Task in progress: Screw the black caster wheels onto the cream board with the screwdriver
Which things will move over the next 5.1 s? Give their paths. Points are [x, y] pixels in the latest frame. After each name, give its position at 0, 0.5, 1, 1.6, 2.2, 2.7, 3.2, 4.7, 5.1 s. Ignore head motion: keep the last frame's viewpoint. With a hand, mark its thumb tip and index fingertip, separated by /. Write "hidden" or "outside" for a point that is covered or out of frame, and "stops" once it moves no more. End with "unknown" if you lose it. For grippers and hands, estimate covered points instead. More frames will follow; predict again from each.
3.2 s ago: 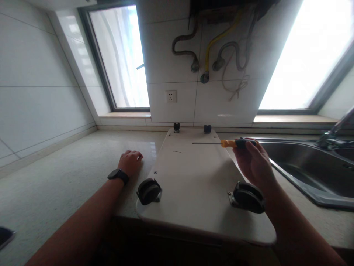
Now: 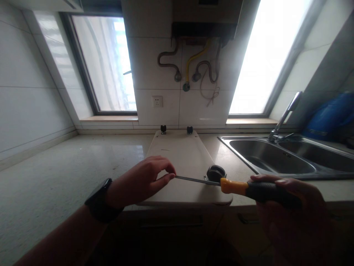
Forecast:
orange and black screwdriver: hidden hidden [247, 157] [220, 159] [218, 159] [217, 161] [220, 161] [216, 156] [213, 150]
small metal screw: [175, 176] [188, 179] [204, 183] [203, 188] [202, 188] [203, 188] [204, 188] hidden hidden
left hand: [175, 177]/[176, 178] [179, 176]/[179, 171] [183, 186]/[186, 183] [184, 194]/[184, 195] [184, 196]/[183, 197] [184, 196]/[183, 197] [184, 195]/[181, 197] [199, 193]/[192, 196] [219, 165]/[211, 157]

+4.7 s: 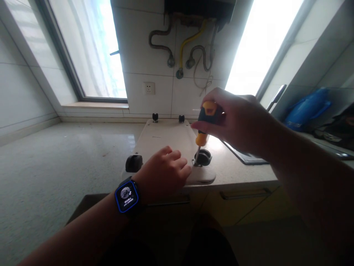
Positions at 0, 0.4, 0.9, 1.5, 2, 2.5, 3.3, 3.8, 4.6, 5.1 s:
orange and black screwdriver: [202, 136] [200, 132] [193, 133] [201, 129] [206, 130] [207, 128] [206, 128] [207, 127] [210, 126] [208, 130]
left hand: [186, 172]/[180, 175] [205, 146]/[199, 140] [197, 147]/[199, 148] [202, 142]/[201, 146] [212, 143]/[209, 143] [215, 134]/[212, 139] [214, 134]/[213, 133] [213, 135]/[213, 134] [217, 130]/[214, 130] [212, 143]/[206, 138]
right hand: [191, 126]/[201, 110] [185, 121]/[194, 106] [207, 160]/[204, 150] [216, 131]/[204, 111] [208, 112]/[201, 101] [211, 103]/[198, 93] [208, 112]/[199, 102] [210, 106]/[198, 94] [209, 116]/[211, 105] [214, 113]/[200, 98]

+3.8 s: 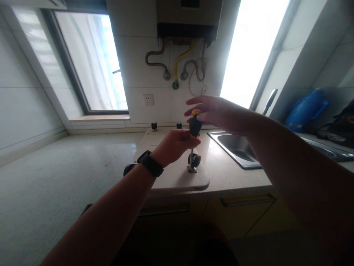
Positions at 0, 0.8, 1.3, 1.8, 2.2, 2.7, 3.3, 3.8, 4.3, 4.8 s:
left hand: [200, 142]/[200, 141] [202, 138]/[202, 138] [200, 150]/[196, 145] [201, 152]/[198, 155] [199, 152]/[198, 154] [199, 153]/[201, 155] [199, 152]/[197, 156] [199, 151]/[199, 154] [198, 153]/[200, 153] [198, 152]/[198, 156]
right hand: [193, 118]/[183, 108] [193, 126]/[195, 116] [195, 124]/[184, 111] unknown

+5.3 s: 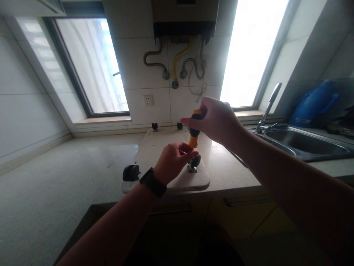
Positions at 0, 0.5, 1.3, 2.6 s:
orange and black screwdriver: [194, 140] [193, 140] [192, 141] [211, 142]
left hand: [198, 152]/[196, 152] [198, 153]/[199, 155] [200, 155]/[196, 155] [182, 180]/[183, 172]
right hand: [180, 123]/[199, 117] [190, 129]/[182, 118] [177, 129]/[194, 122] [210, 114]/[217, 117]

